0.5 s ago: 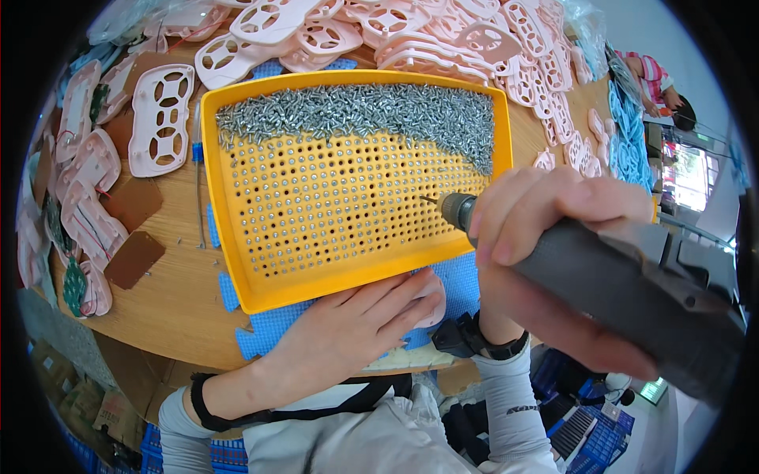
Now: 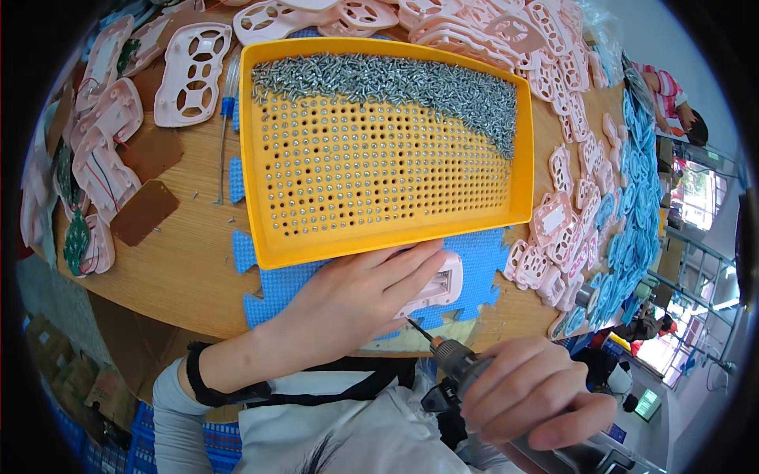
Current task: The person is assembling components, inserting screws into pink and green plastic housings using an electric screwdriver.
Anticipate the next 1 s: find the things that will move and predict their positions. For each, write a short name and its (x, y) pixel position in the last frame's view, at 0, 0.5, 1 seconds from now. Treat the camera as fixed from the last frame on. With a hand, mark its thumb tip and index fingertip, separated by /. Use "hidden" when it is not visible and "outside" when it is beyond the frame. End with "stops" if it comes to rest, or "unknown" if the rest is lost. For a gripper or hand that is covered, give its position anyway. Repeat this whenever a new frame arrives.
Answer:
grey electric screwdriver: (534, 427) (511, 426) (489, 411)
right hand: (519, 468)/(552, 434) (501, 445)/(513, 428) (464, 436)/(459, 424)

